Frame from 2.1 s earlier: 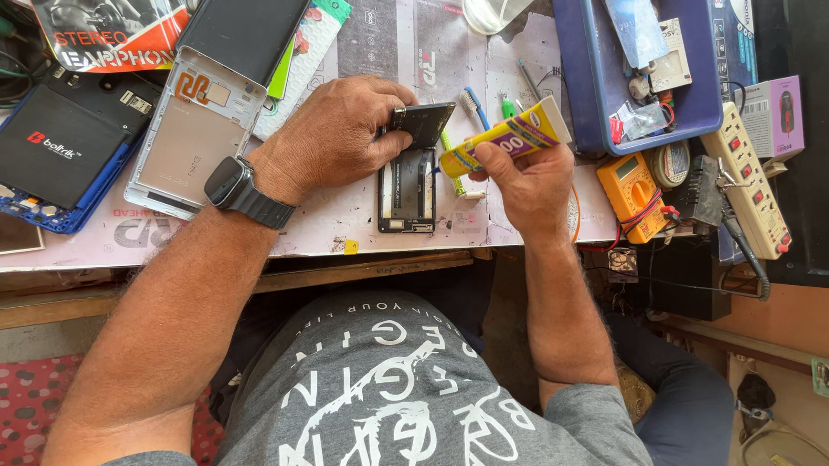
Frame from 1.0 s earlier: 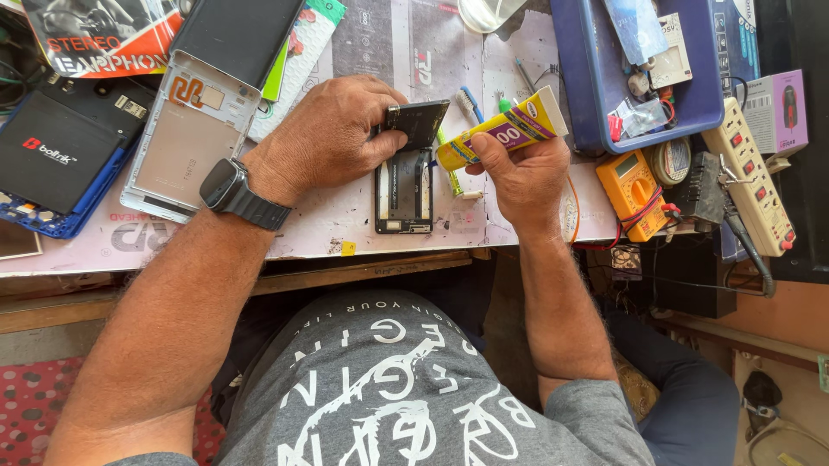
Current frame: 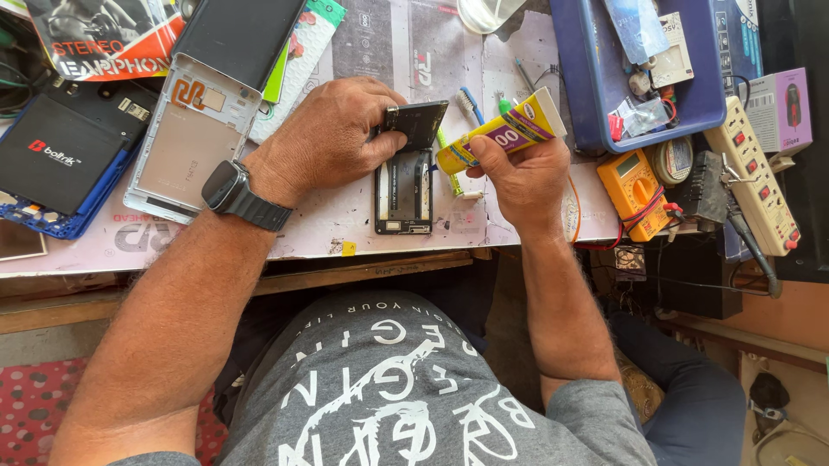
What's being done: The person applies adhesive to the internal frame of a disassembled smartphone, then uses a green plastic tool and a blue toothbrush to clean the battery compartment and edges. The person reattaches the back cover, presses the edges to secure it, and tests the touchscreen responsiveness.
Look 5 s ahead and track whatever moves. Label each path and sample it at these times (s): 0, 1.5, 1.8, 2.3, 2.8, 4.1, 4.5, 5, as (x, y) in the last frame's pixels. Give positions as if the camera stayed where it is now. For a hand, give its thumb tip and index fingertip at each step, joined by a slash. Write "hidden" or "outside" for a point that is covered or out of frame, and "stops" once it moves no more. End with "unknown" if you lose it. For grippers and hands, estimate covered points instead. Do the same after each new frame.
yellow glue tube: (503, 133) (504, 166) (462, 154) (450, 150) (452, 158) (450, 179) stops
opened black smartphone: (404, 176) (403, 176) (395, 178) (381, 186) (382, 189) (384, 178) stops
right hand: (478, 140)/(483, 136) (480, 178)/(483, 166) (439, 164)/(447, 149) (428, 160)/(432, 147) (428, 168)/(432, 155) (425, 194)/(431, 177) (420, 197)/(427, 179) (423, 202)/(425, 184)

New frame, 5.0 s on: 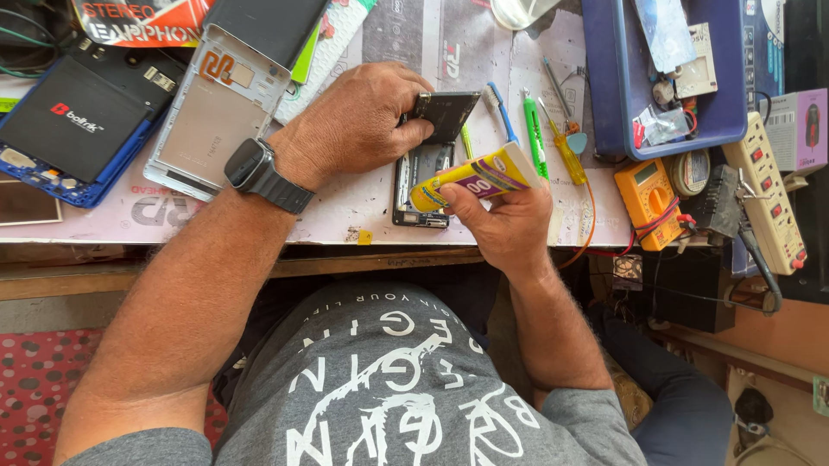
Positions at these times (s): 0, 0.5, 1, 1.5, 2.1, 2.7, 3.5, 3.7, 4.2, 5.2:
yellow glue tube: (475, 177) (525, 181) (519, 168) (562, 171) (580, 188) (606, 200) (619, 209) (583, 205) (556, 186) (550, 185)
opened black smartphone: (424, 168) (425, 166) (427, 168) (427, 167) (436, 164) (441, 151) (475, 155) stops
black phone battery: (447, 115) (448, 114) (448, 117) (446, 136) (437, 173) (445, 160) (453, 154) stops
small white glue cap: hidden hidden hidden hidden (503, 185) (503, 185) (522, 182) (494, 194) (505, 221) (507, 226)
left hand: (425, 131)/(426, 115) (427, 129)/(428, 114) (428, 130)/(428, 121) (421, 149)/(419, 142) (423, 202)/(439, 129) (432, 178)/(459, 80) (524, 194)/(519, 187) (503, 203)/(503, 193) (510, 229)/(510, 224) (519, 235)/(515, 232)
right hand: (450, 194)/(453, 176) (500, 189)/(508, 177) (494, 177)/(501, 167) (554, 169)/(555, 159) (582, 189)/(582, 175) (608, 204)/(610, 182) (631, 221)/(622, 183) (590, 220)/(582, 177) (573, 190)/(557, 166) (568, 191)/(550, 169)

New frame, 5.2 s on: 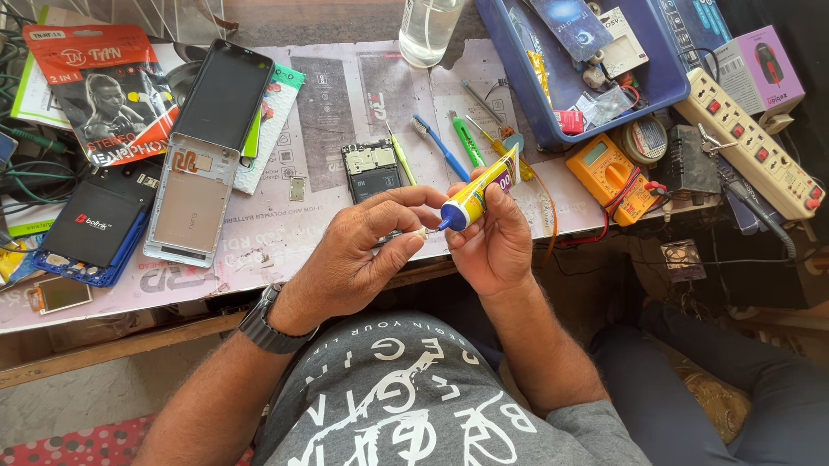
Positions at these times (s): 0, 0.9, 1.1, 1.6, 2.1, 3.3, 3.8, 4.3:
yellow glue tube: (482, 189) (503, 192) (508, 204) (503, 201) (496, 203) (499, 204) (483, 194) (580, 34)
left hand: (421, 237)/(425, 236) (412, 238)/(413, 235) (412, 235)/(409, 235) (427, 233)/(412, 209) (418, 224)/(416, 238) (418, 226)/(417, 231) (428, 236)/(413, 222) (376, 76)/(365, 75)
right hand: (499, 190)/(477, 175) (509, 197)/(496, 174) (495, 210)/(502, 180) (492, 208)/(489, 185) (482, 209)/(479, 188) (484, 213)/(483, 189) (479, 199)/(469, 185) (580, 25)/(611, 1)

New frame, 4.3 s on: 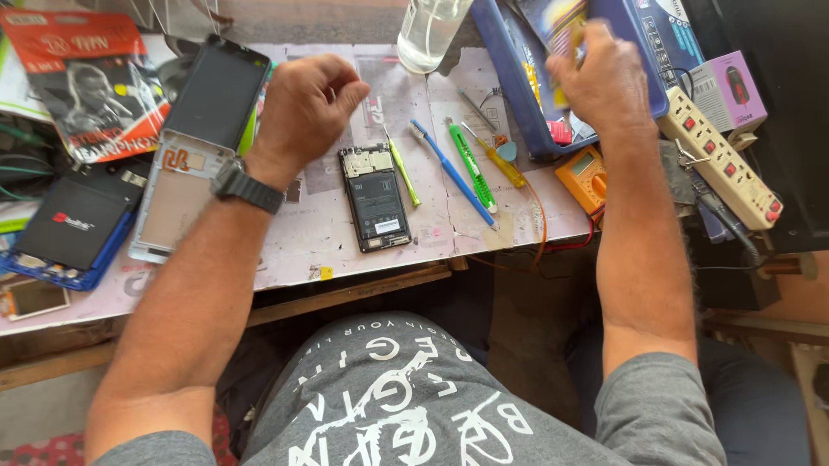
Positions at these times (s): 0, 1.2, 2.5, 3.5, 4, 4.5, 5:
yellow glue tube: (566, 54) (559, 88) stops
opened black smartphone: (374, 197) (374, 197) (374, 197) (376, 198) (369, 226) (364, 241) (374, 219)
black phone battery: (377, 205) (377, 205) (377, 205) (382, 204) (376, 230) (371, 244) (379, 230)
lime green screwdriver: (403, 170) (403, 170) (408, 175) (455, 169) stops
left hand: (372, 85)/(361, 83) (345, 215)/(335, 220) (371, 256)/(349, 213) (384, 267)/(372, 241) (379, 291)/(381, 249) (360, 273)/(366, 255) (337, 263)/(302, 207)
right hand: (567, 46)/(596, 26) (555, 319)/(567, 304) (410, 195)/(413, 172) (369, 217)/(400, 193) (387, 237)/(397, 220) (422, 261)/(405, 272) (417, 244)/(402, 240)

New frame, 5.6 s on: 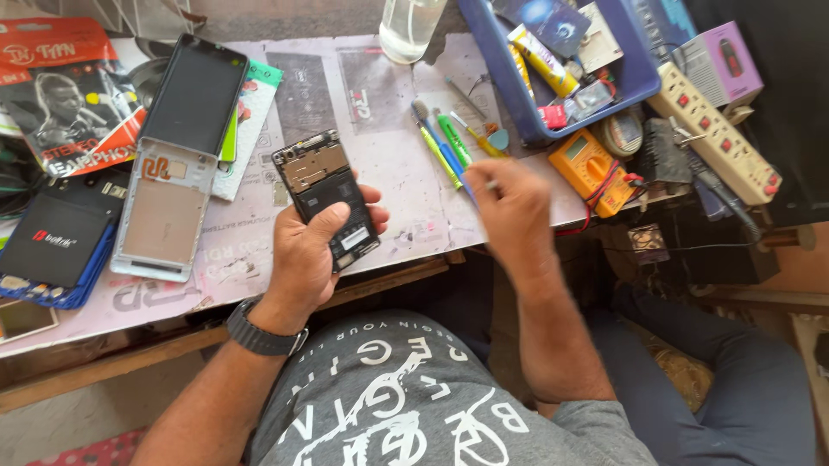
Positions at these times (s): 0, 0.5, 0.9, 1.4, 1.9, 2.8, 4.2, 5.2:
black phone battery: (335, 214) (334, 210) (318, 215) (320, 226) (325, 227) (326, 221) (326, 225) (336, 226)
green plastic utility knife: (456, 142) (460, 139) (446, 146) (395, 265) (392, 263) (390, 264) (391, 269) (412, 272)
left hand: (345, 204)/(357, 180) (329, 194)/(358, 184) (274, 189)/(337, 175) (283, 207)/(353, 193) (296, 211)/(362, 199) (296, 194)/(356, 191) (315, 201)/(357, 190) (333, 213)/(365, 195)
right hand: (469, 176)/(474, 174) (465, 158)/(478, 153) (461, 175)/(469, 163) (423, 277)/(419, 261) (423, 275)/(414, 259) (422, 270)/(409, 263) (424, 281)/(419, 271) (452, 276)/(453, 260)

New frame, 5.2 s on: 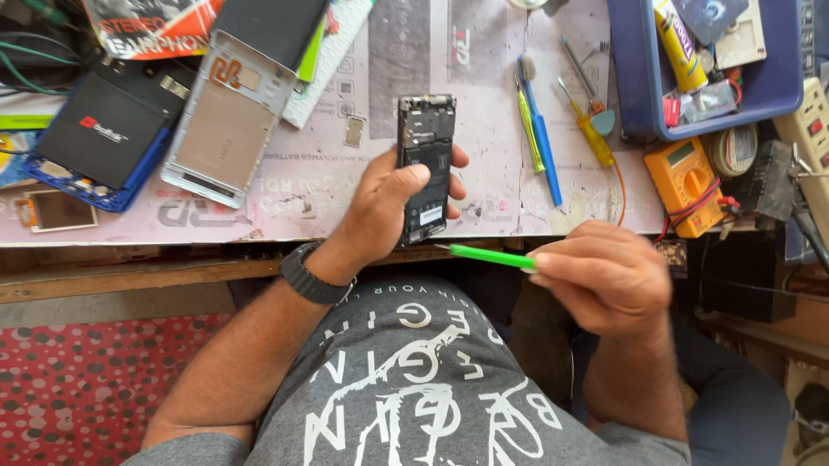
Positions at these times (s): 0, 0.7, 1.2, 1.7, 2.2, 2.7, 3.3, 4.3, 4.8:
opened black smartphone: (425, 168) (416, 167) (422, 162) (426, 150) (376, 160) (389, 133) (377, 137) (466, 126) (451, 133)
black phone battery: (426, 184) (419, 184) (423, 181) (429, 169) hidden hidden hidden (467, 139) (456, 147)
green plastic utility knife: (500, 258) (612, 141) stops
left hand: (422, 168)/(456, 156) (408, 152)/(442, 152) (419, 151)/(437, 138) (412, 150)/(420, 117) (291, 116)/(404, 102) (321, 112)/(422, 99) (334, 120)/(408, 106) (432, 178)/(423, 121) (392, 164)/(360, 106)
right hand: (533, 272)/(547, 257) (453, 196)/(467, 162) (434, 160)/(452, 166) (444, 172)/(443, 161) (372, 239)/(411, 184) (338, 293)/(340, 142) (357, 236)/(378, 150) (481, 143)/(482, 102) (462, 151)/(475, 98)

